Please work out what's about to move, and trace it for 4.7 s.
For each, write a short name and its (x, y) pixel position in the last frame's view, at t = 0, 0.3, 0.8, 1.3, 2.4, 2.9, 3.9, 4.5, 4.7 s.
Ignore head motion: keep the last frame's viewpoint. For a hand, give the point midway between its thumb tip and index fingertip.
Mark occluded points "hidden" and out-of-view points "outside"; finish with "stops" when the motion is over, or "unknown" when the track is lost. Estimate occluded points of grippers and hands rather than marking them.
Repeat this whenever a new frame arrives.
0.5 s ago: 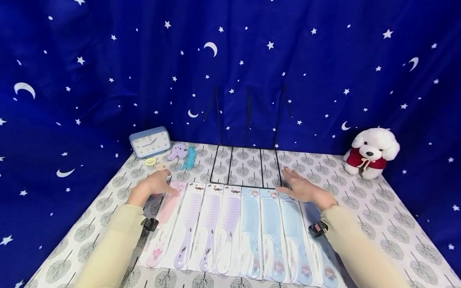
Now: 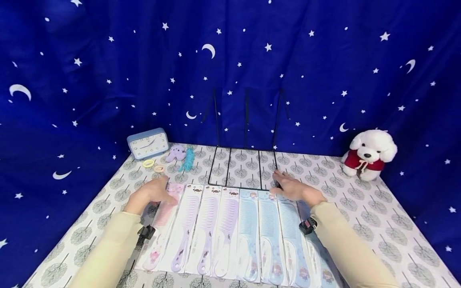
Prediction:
pink packaged comb: (160, 226) (160, 226) (159, 227) (155, 223) (179, 174) (193, 162) (210, 145) (214, 129) (215, 126)
left hand: (179, 189) (180, 193) (178, 196) (174, 196) (185, 159) (197, 146) (213, 136) (216, 120) (215, 117)

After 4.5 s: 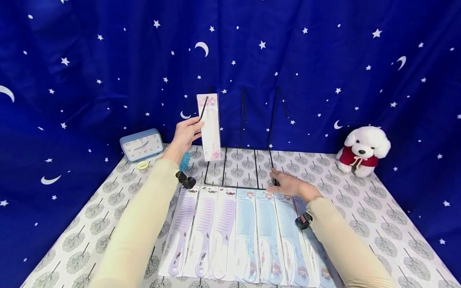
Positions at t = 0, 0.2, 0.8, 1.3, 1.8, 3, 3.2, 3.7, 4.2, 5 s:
purple packaged comb: (179, 230) (179, 230) (179, 230) (179, 230) (179, 230) (178, 229) (174, 226) (173, 216) (201, 191) (238, 172)
left hand: (211, 120) (210, 117) (207, 115) (195, 145) (191, 195) (192, 216) (190, 213) (192, 201) (211, 178) (245, 161)

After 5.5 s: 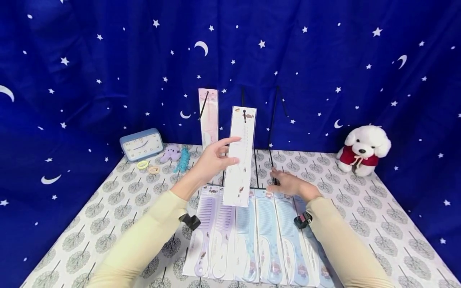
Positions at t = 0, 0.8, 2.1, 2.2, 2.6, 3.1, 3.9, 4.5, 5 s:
purple packaged comb: (240, 156) (242, 130) (238, 121) stops
left hand: (248, 148) (247, 127) (239, 130) (238, 131) (235, 156) (218, 189) (215, 210) stops

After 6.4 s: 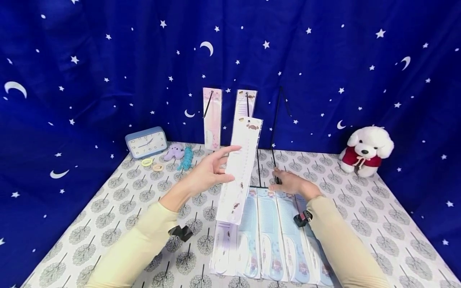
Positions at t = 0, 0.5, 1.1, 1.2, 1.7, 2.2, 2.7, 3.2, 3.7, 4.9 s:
purple packaged comb: (240, 170) (240, 162) (242, 150) (243, 147) (244, 137) (246, 128) (246, 124) (240, 119) stops
left hand: (244, 162) (244, 157) (248, 146) (248, 143) (247, 132) (247, 128) (245, 130) (242, 132) (244, 142) (236, 210)

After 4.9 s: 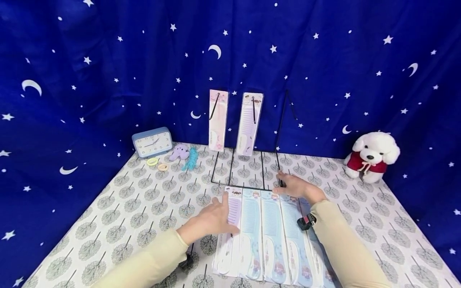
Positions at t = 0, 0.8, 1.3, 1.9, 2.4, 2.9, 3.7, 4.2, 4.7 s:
purple packaged comb: (228, 233) (224, 228) (226, 218) (238, 183) (245, 173) (247, 171) (250, 151) (250, 139) (251, 135)
left hand: (240, 212) (236, 214) (235, 204) (240, 177) (248, 167) (249, 165) (252, 146) (252, 133) (254, 132)

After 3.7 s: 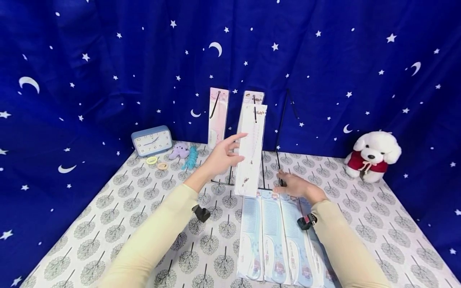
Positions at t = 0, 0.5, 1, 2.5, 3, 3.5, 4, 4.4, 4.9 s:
purple packaged comb: (251, 150) (251, 138) (252, 134) (249, 124) stops
left hand: (253, 145) (253, 132) (255, 131) (251, 133) (251, 145) (257, 183) (261, 208) (261, 215) (263, 217)

